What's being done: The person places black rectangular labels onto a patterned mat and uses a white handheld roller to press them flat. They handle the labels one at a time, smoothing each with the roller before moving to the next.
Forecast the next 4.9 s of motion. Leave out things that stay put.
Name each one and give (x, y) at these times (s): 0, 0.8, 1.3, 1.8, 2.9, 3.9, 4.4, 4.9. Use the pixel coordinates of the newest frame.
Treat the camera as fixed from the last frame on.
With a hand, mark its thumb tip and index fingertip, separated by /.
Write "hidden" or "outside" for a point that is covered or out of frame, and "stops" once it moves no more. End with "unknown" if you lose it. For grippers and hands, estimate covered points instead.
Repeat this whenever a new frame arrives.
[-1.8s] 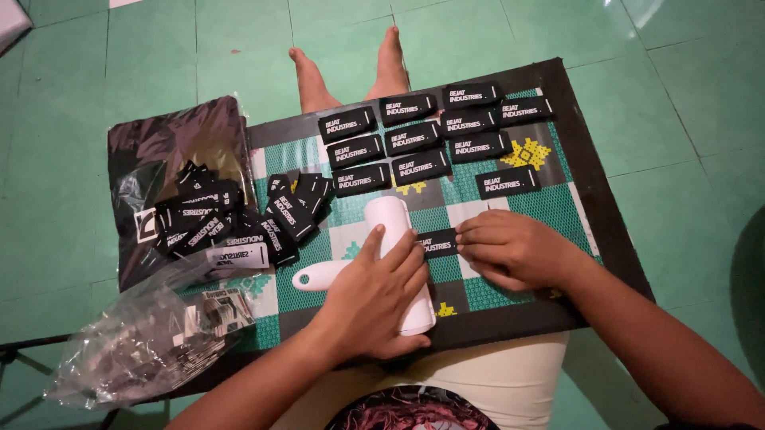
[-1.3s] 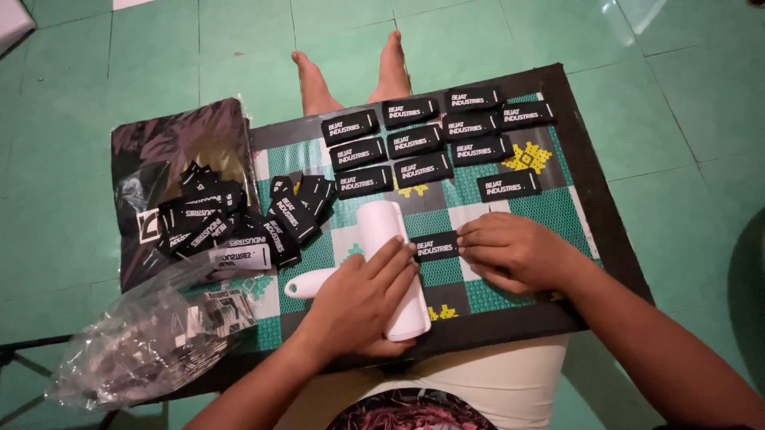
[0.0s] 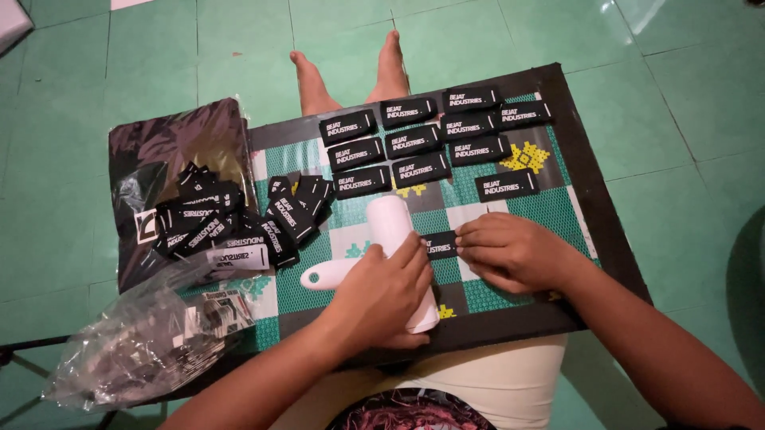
white handheld lint roller: (400, 265) (433, 262) (427, 262) (407, 267) (425, 260) (424, 264) stops
left hand: (424, 340)/(426, 266) (457, 339)/(455, 254) (446, 338)/(453, 265) (422, 343)/(432, 267) (440, 335)/(451, 262) (451, 346)/(447, 257) (448, 339)/(448, 257) (446, 341)/(446, 257)
right hand: (465, 266)/(461, 258) (471, 264)/(458, 252) (467, 264)/(462, 258) (467, 266)/(461, 257) (464, 266)/(460, 257) (471, 266)/(457, 255) (484, 287)/(459, 256) (491, 297)/(454, 257)

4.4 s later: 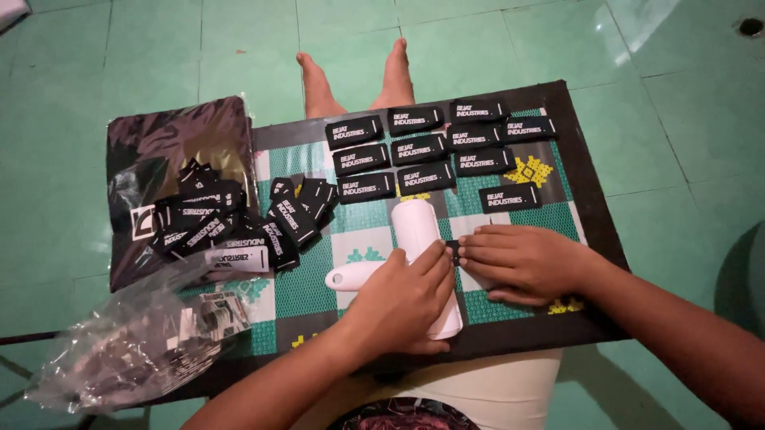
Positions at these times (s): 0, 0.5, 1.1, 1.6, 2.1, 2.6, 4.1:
white handheld lint roller: (426, 270) (422, 271) (419, 272) (412, 276) (429, 272) (417, 275) (407, 275)
left hand: (449, 348)/(451, 264) (446, 349)/(450, 265) (445, 348)/(444, 268) (440, 347)/(438, 273) (452, 348)/(455, 267) (441, 350)/(443, 272) (428, 351)/(432, 272)

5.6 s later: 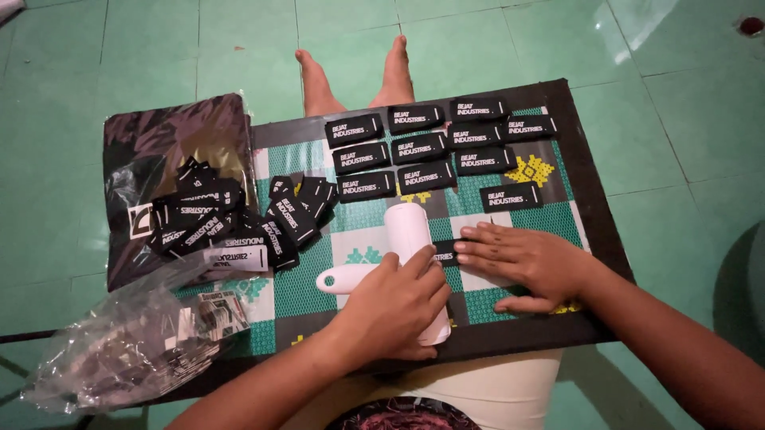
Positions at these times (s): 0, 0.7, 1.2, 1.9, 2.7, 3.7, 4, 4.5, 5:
white handheld lint roller: (415, 274) (394, 278) (434, 271) (416, 273) (406, 271) (418, 273) (412, 274) (398, 277) (382, 281)
left hand: (434, 349)/(432, 291) (412, 352)/(410, 294) (453, 348)/(447, 283) (436, 346)/(433, 287) (427, 346)/(425, 283) (444, 339)/(431, 290) (434, 331)/(428, 289) (418, 348)/(414, 290) (414, 360)/(399, 286)

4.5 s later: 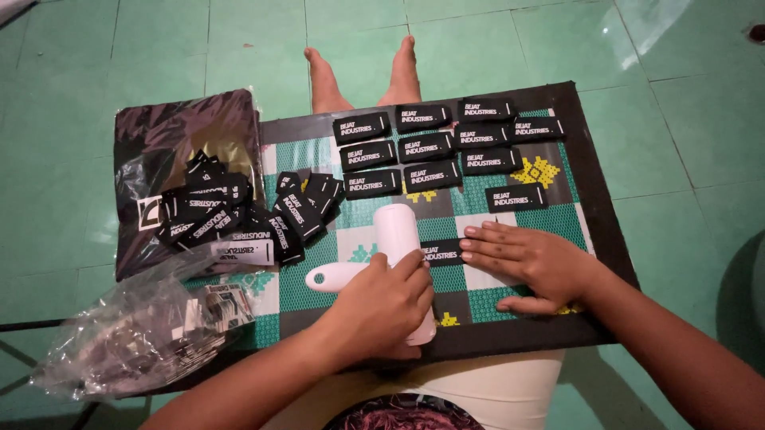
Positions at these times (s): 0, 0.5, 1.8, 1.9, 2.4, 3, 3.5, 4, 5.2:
white handheld lint roller: (403, 275) (387, 278) (461, 287) (470, 248) (455, 306) (493, 278) (485, 274) (474, 272) (479, 271)
left hand: (422, 345)/(419, 288) (418, 357)/(404, 284) (391, 335)/(419, 288) (415, 302)/(409, 213) (435, 270)/(451, 232) (411, 278)/(414, 257) (405, 310)/(425, 268) (405, 306)/(423, 268) (405, 303)/(423, 271)
right hand: (496, 306)/(463, 256) (500, 302)/(471, 245) (491, 305)/(497, 250) (496, 285)/(522, 229) (519, 323)/(472, 302) (520, 278)/(475, 277) (510, 280)/(469, 273) (498, 280)/(458, 270) (463, 318)/(460, 257)

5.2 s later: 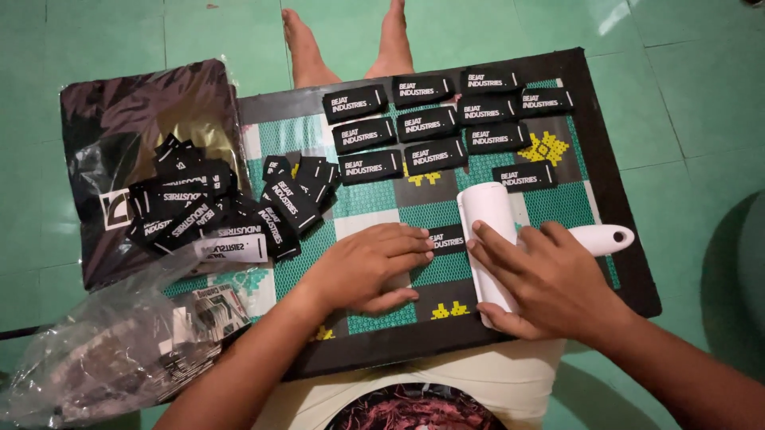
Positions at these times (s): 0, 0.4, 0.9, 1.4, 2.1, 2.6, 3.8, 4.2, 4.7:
white handheld lint roller: (494, 257) (512, 253) (515, 263) (482, 264) (488, 262) (511, 258) (473, 267) (491, 263) (530, 260)
right hand: (478, 306)/(473, 242) (500, 307)/(490, 241) (515, 278)/(507, 231) (471, 257)/(467, 218) (460, 260)/(459, 216) (487, 254)/(484, 210) (445, 262)/(446, 220) (464, 259)/(463, 215) (506, 257)/(507, 211)

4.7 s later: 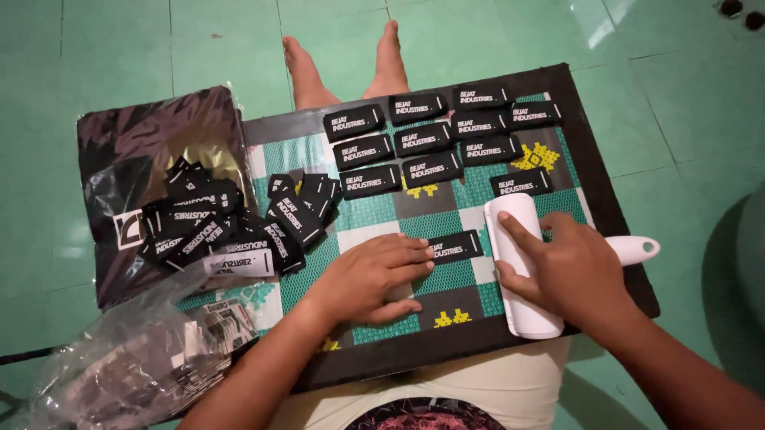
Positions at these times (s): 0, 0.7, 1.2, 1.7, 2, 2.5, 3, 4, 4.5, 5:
white handheld lint roller: (526, 265) (472, 273) (508, 266) (527, 266) (477, 273) (474, 273) (498, 268) (470, 276) (482, 273) (526, 266)
right hand: (502, 263)/(501, 219) (445, 268)/(445, 225) (480, 263)/(481, 221) (514, 269)/(514, 208) (459, 269)/(455, 225) (443, 270)/(442, 225) (468, 268)/(466, 220) (444, 272)/(442, 225) (452, 270)/(451, 225) (500, 266)/(499, 221)

